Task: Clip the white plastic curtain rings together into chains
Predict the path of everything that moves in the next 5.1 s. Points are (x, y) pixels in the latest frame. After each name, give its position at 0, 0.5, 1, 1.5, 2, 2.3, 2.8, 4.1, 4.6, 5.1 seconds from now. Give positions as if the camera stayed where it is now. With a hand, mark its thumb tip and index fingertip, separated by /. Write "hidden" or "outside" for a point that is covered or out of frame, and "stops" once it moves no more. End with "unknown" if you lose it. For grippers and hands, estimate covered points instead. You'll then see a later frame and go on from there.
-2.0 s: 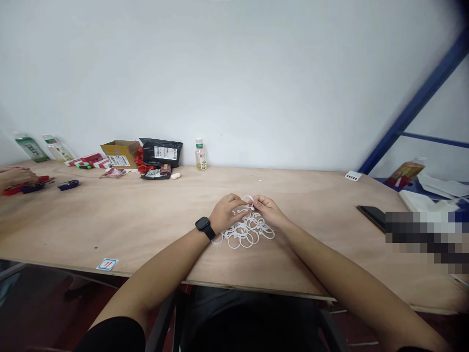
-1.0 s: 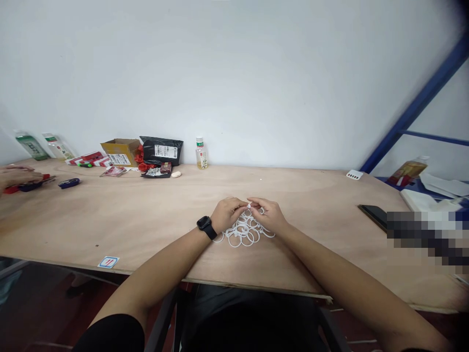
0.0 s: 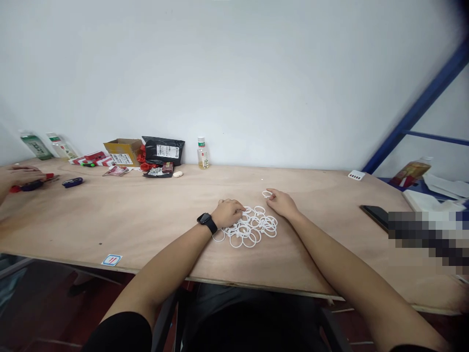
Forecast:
white plastic curtain ring: (245, 210) (246, 205) (247, 204) (244, 206) (263, 193) (264, 194) (264, 194) (264, 194) hidden hidden
white plastic curtain ring: hidden hidden hidden hidden hidden (258, 214) (250, 207) (243, 209) (262, 194) (264, 196)
left hand: (239, 212)/(245, 212) (243, 205)/(246, 207) (244, 205)/(248, 202) (238, 203)/(245, 199) (245, 215)/(247, 215) (244, 214)/(243, 215) (247, 210)/(250, 204) (244, 210)/(246, 210) (238, 209)/(242, 209) (238, 216)/(245, 213)
right hand: (269, 199)/(266, 190) (250, 206)/(246, 202) (249, 205)/(250, 205) (247, 210)/(249, 211) (264, 200)/(261, 196) (263, 214)/(254, 213) (252, 208)/(252, 210) (246, 210)/(246, 214) (262, 198)/(259, 198) (252, 210)/(246, 208)

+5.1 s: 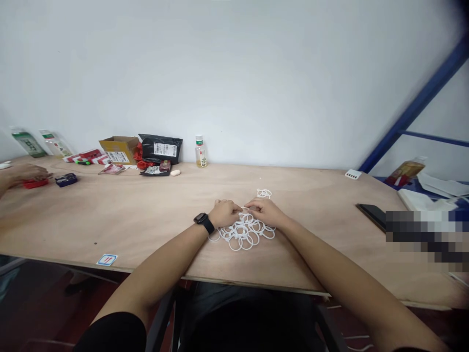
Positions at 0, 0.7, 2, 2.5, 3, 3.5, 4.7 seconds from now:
white plastic curtain ring: (243, 213) (243, 214) (259, 195) stops
white plastic curtain ring: hidden hidden (224, 213) (236, 205) (243, 205) (243, 207) hidden
left hand: (236, 215)/(242, 212) (237, 214)/(245, 210) (223, 206)/(225, 207) (234, 201)/(235, 201) (241, 205)/(248, 203) (239, 205)/(246, 206) (234, 212)/(233, 217)
right hand: (249, 209)/(244, 207) (247, 213)/(247, 216) (262, 196)/(260, 196) (248, 201)/(246, 198) (245, 206)/(243, 207) (244, 207)/(241, 208) (248, 209)/(245, 207)

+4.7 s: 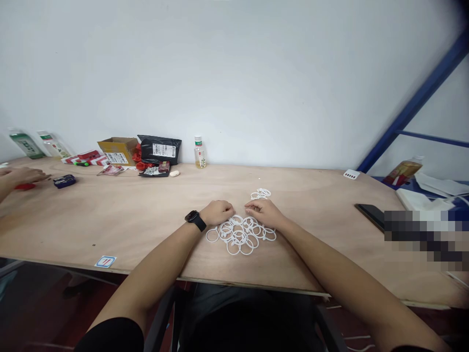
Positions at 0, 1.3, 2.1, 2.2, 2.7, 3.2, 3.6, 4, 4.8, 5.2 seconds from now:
white plastic curtain ring: (235, 217) (240, 203) (257, 197) (256, 196) hidden hidden hidden hidden hidden hidden
white plastic curtain ring: hidden hidden (238, 220) (239, 219) (242, 210) (243, 208) (239, 207) (240, 200) (239, 210) (242, 209)
left hand: (233, 212)/(232, 217) (236, 202)/(240, 199) (231, 215)/(234, 215) (232, 215)/(234, 216) (237, 205)/(240, 204) (239, 205)/(242, 203) (235, 204)/(240, 202) (233, 204)/(239, 196) (238, 204)/(238, 205) (242, 206)/(239, 206)
right hand: (247, 209)/(244, 208) (245, 205)/(245, 210) (259, 199)/(257, 198) (256, 200)/(254, 197) (245, 205)/(243, 207) (246, 204)/(244, 206) (243, 207)/(241, 207) (245, 205)/(242, 203) (245, 207)/(240, 207) (246, 206)/(243, 208)

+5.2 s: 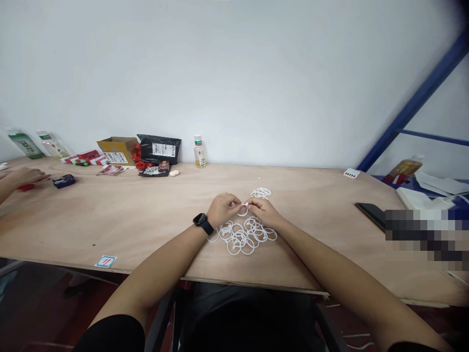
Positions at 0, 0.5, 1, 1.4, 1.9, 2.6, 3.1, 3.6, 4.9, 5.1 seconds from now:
white plastic curtain ring: (243, 209) (245, 210) (248, 211) (257, 194) hidden hidden hidden hidden hidden hidden
white plastic curtain ring: hidden hidden hidden hidden (251, 224) (248, 212) (246, 211) (247, 212) (244, 194) (244, 194)
white plastic curtain ring: hidden hidden hidden hidden hidden hidden hidden hidden (254, 220) (247, 213)
left hand: (243, 206)/(240, 206) (245, 207)/(242, 208) (249, 210)/(246, 210) (242, 214)/(243, 210) (243, 219)/(244, 216) (247, 213)/(247, 214) (247, 212)/(242, 214) (249, 214)/(242, 215) (245, 215)/(244, 211) (246, 215)/(245, 211)
right hand: (247, 206)/(243, 208) (249, 207)/(247, 210) (253, 207)/(248, 211) (260, 197)/(254, 191) (254, 220)/(251, 221) (251, 206)/(249, 209) (250, 210)/(246, 211) (250, 212)/(249, 213) (252, 216)/(249, 217) (251, 212)/(249, 213)

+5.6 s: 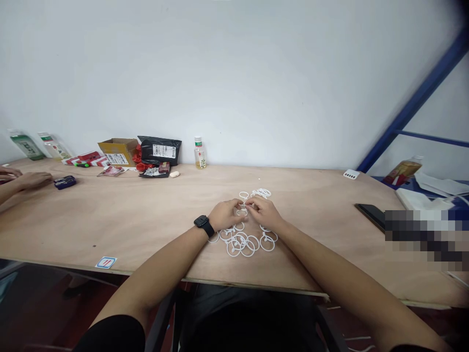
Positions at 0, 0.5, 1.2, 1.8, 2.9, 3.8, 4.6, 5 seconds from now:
white plastic curtain ring: (242, 213) (242, 213) (242, 213) (242, 213) (245, 207) (248, 205) (250, 200) hidden
white plastic curtain ring: hidden hidden hidden hidden (265, 226) (265, 226) (257, 221) (251, 210)
left hand: (247, 218)/(245, 204) (241, 202)/(243, 198) (235, 204)/(240, 199) (243, 214)/(241, 217) (249, 214)/(249, 206) (247, 212)/(251, 205) (247, 214)/(247, 208) (246, 206)/(245, 215)
right hand: (248, 205)/(245, 206) (246, 205)/(244, 201) (245, 208)/(240, 205) (249, 209)/(244, 209) (250, 205)/(248, 202) (251, 201)/(248, 199) (258, 219)/(254, 220) (249, 208)/(247, 210)

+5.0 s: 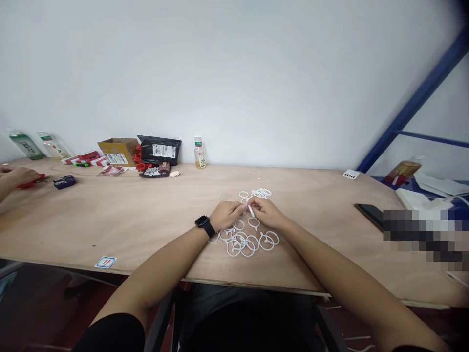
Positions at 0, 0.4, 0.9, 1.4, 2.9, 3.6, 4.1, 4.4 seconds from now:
white plastic curtain ring: (253, 223) (253, 223) (253, 223) (253, 223) (245, 214) (246, 212) (252, 207) hidden
left hand: (246, 206)/(245, 215) (248, 208)/(244, 215) (251, 213)/(242, 221) (244, 206)/(243, 198) (248, 214)/(246, 216) (247, 210)/(244, 213) (238, 224)/(241, 220) (238, 216)/(238, 216)
right hand: (249, 208)/(247, 210) (248, 208)/(243, 205) (254, 209)/(247, 212) (256, 199)/(251, 194) (249, 213)/(246, 213) (252, 208)/(245, 208) (255, 202)/(251, 198) (246, 212)/(242, 211)

